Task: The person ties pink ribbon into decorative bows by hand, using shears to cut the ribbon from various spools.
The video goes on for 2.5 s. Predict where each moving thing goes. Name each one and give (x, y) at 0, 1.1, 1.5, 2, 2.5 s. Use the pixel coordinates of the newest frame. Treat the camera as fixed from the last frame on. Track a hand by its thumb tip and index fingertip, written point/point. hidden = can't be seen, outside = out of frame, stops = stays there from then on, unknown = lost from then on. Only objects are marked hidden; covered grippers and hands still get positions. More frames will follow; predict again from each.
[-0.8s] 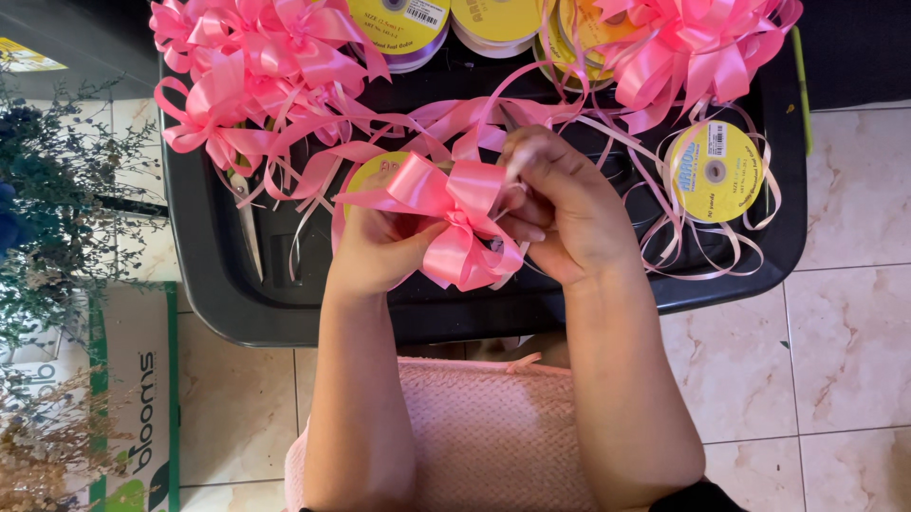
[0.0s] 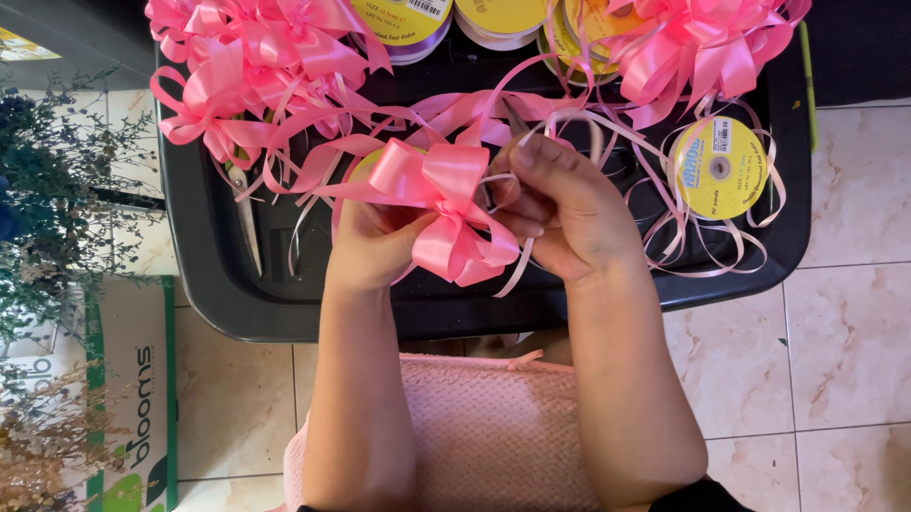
thin pale pink ribbon strand: (518, 174) (531, 187) (534, 179) (544, 165) (540, 155)
left hand: (443, 215)/(428, 178) (455, 210)/(449, 187) (458, 211)/(462, 183) (438, 212)/(429, 182) (446, 213)/(473, 128)
right hand: (515, 154)/(509, 175) (517, 193)/(505, 174) (555, 114)/(515, 144) (528, 162)/(521, 149) (510, 157)/(510, 162)

